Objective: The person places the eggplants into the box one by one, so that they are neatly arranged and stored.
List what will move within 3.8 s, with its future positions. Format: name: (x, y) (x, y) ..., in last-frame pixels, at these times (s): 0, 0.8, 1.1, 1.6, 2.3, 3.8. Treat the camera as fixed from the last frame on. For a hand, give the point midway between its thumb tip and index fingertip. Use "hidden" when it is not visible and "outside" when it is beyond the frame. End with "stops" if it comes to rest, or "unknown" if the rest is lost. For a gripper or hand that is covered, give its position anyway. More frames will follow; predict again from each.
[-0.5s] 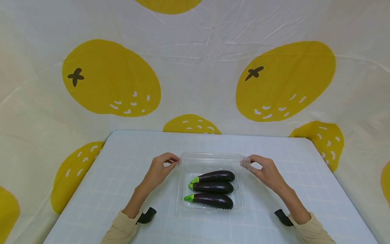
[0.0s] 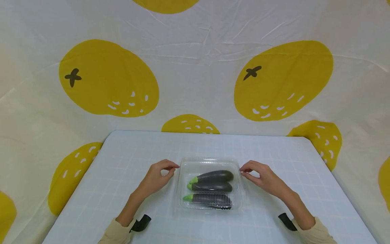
left hand: (175, 171) (176, 190) (176, 198) (174, 211) (175, 206) (175, 209)
right hand: (243, 176) (244, 188) (246, 195) (247, 206) (244, 205) (247, 213)

